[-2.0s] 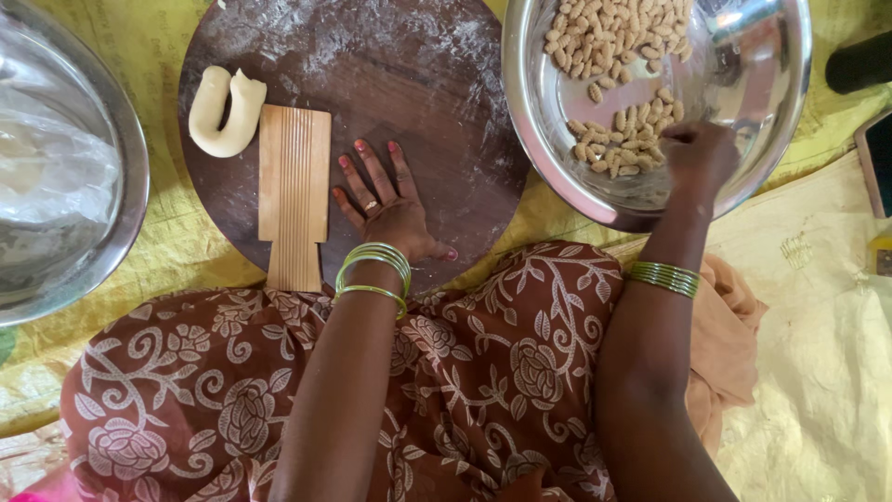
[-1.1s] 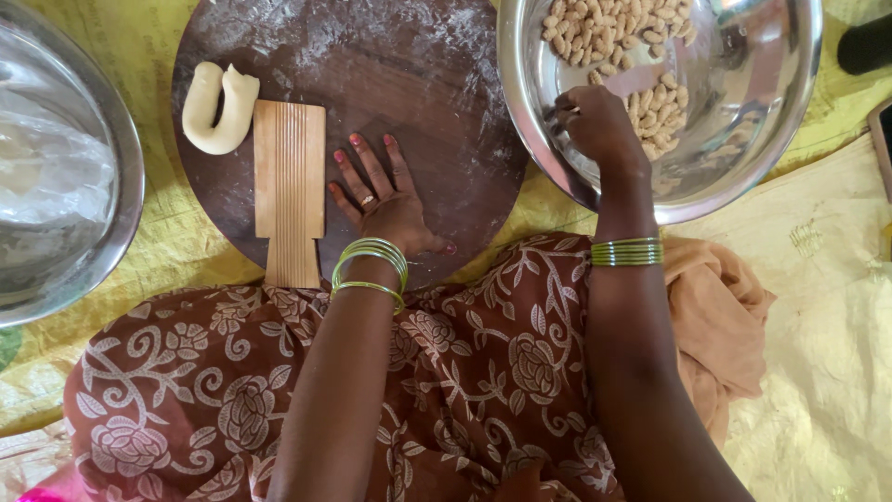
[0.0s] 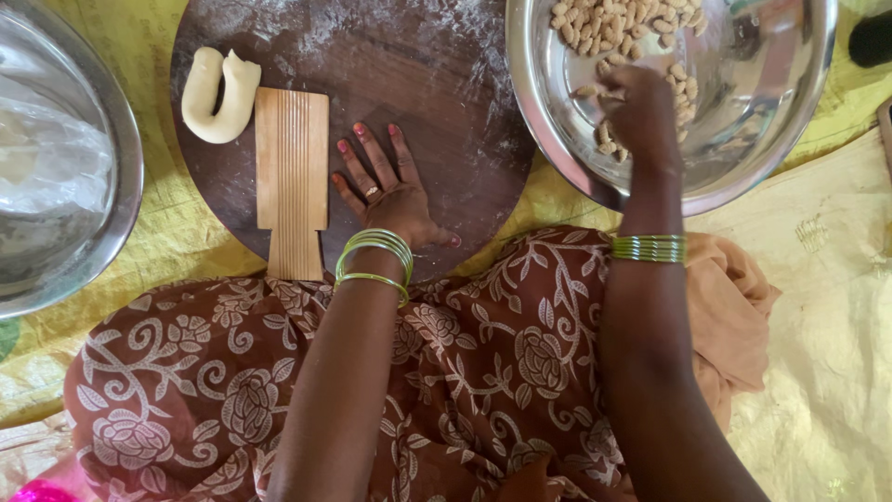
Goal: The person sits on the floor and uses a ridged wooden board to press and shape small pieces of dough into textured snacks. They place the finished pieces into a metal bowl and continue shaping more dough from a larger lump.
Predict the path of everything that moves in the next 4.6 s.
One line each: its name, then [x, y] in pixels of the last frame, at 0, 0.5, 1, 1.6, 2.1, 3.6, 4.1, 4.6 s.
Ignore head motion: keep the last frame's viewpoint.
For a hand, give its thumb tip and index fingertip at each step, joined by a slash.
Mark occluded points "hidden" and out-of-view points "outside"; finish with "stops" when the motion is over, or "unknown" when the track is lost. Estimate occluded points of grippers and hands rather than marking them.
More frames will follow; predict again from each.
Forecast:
right hand: [600, 96]/[597, 83] [706, 116]/[707, 107] [654, 113]/[652, 96] [654, 104]/[652, 85] [655, 103]/[659, 87] [692, 124]/[692, 111] [664, 104]/[654, 91] [584, 131]/[585, 123]

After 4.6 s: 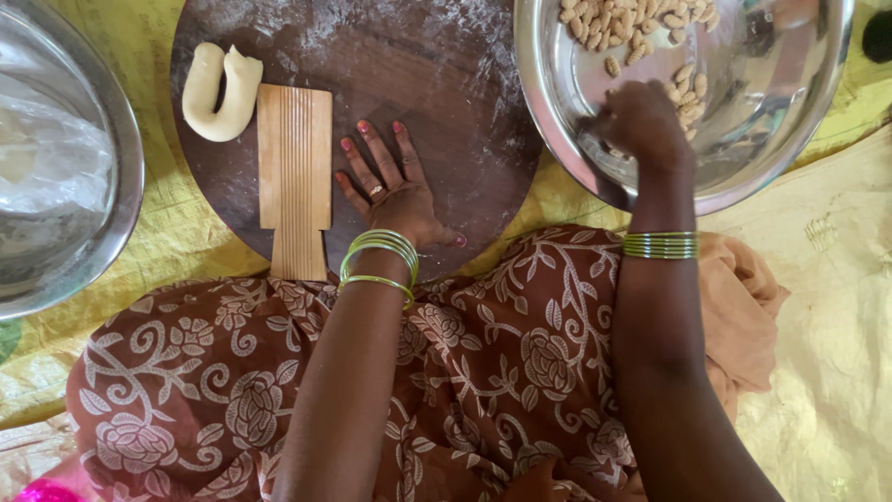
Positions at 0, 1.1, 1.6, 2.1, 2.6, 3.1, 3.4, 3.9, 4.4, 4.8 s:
right hand: [593, 128]/[594, 120] [660, 116]/[668, 109] [675, 117]/[679, 114] [641, 117]/[648, 110] [615, 124]/[626, 127] [626, 120]/[641, 120] [650, 115]/[663, 115] [625, 122]/[637, 121] [640, 154]/[656, 112] [617, 154]/[621, 114]

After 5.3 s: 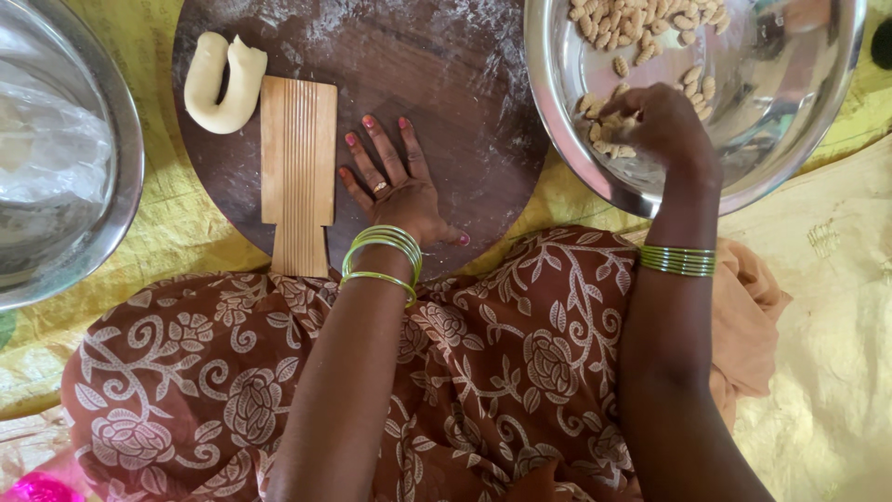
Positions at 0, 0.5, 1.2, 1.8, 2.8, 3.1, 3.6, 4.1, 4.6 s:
right hand: [610, 136]/[606, 115] [605, 100]/[600, 90] [689, 136]/[688, 126] [647, 97]/[645, 81] [718, 84]/[726, 78] [692, 94]/[689, 82] [695, 101]/[703, 75] [696, 97]/[693, 81] [634, 136]/[636, 118]

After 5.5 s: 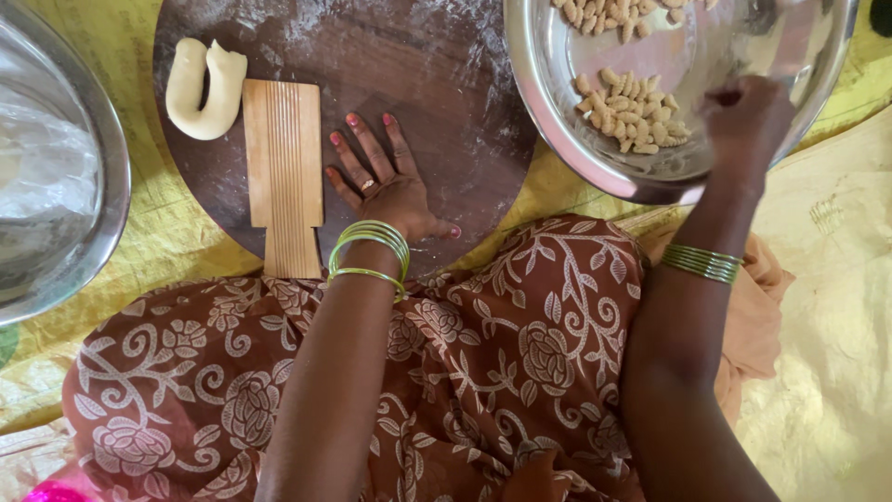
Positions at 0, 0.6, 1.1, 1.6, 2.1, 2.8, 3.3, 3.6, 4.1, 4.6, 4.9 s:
right hand: [699, 102]/[708, 89] [684, 134]/[682, 120] [627, 102]/[623, 92] [606, 105]/[607, 103] [627, 141]/[640, 88] [728, 114]/[721, 94] [703, 95]/[682, 82] [662, 113]/[662, 96] [622, 86]/[615, 72] [628, 91]/[629, 80] [657, 86]/[626, 72]

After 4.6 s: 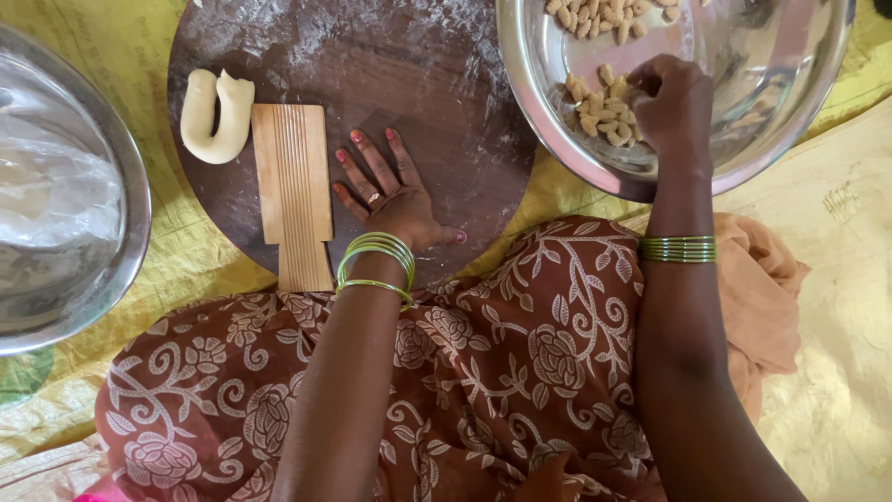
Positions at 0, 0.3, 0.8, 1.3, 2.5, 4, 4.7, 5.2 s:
small clump of ridged dough pieces: hidden hidden hidden hidden [608, 99] [656, 80] [435, 264] [397, 275]
left hand: [463, 237]/[384, 130] [464, 238]/[384, 130] [464, 238]/[381, 128] [463, 239]/[382, 129] [461, 237]/[381, 129] [465, 240]/[386, 131] [425, 298]/[400, 245] [372, 270]/[382, 253]
right hand: [631, 89]/[632, 78] [660, 83]/[628, 71] [642, 109]/[607, 84] [591, 92]/[583, 67] [604, 104]/[604, 90] [665, 88]/[656, 69] [447, 268]/[437, 251] [422, 286]/[405, 269]

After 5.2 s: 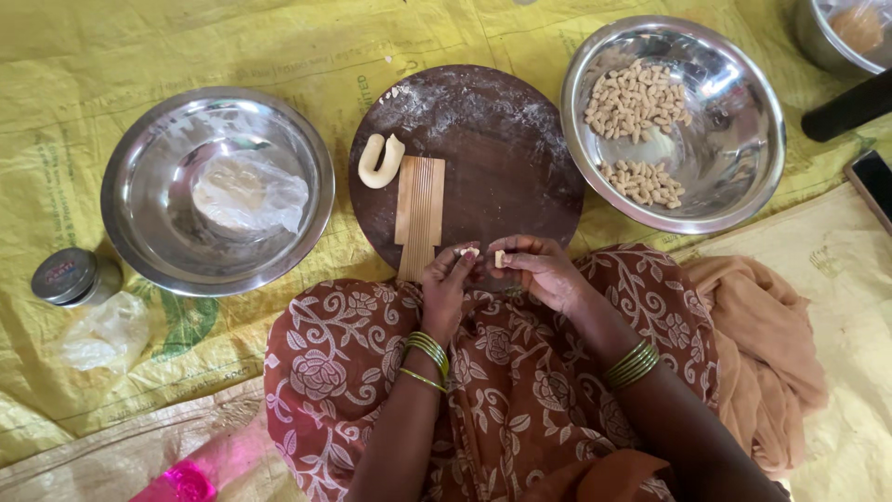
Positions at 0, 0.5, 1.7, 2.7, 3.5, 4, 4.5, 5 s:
small clump of ridged dough pieces: [488, 257] [482, 260] [662, 191] hidden hidden hidden hidden hidden
left hand: [471, 255]/[477, 247] [480, 259]/[484, 255] [534, 248]/[496, 180] [528, 262]/[498, 184] [528, 262]/[497, 182] [530, 259]/[500, 178] [465, 287]/[469, 244] [400, 202]/[388, 173]
right hand: [507, 256]/[495, 249] [500, 258]/[494, 245] [691, 173]/[678, 169] [629, 179]/[605, 168] [621, 176]/[601, 174] [700, 165]/[681, 162] [556, 221]/[541, 215] [545, 247]/[533, 241]

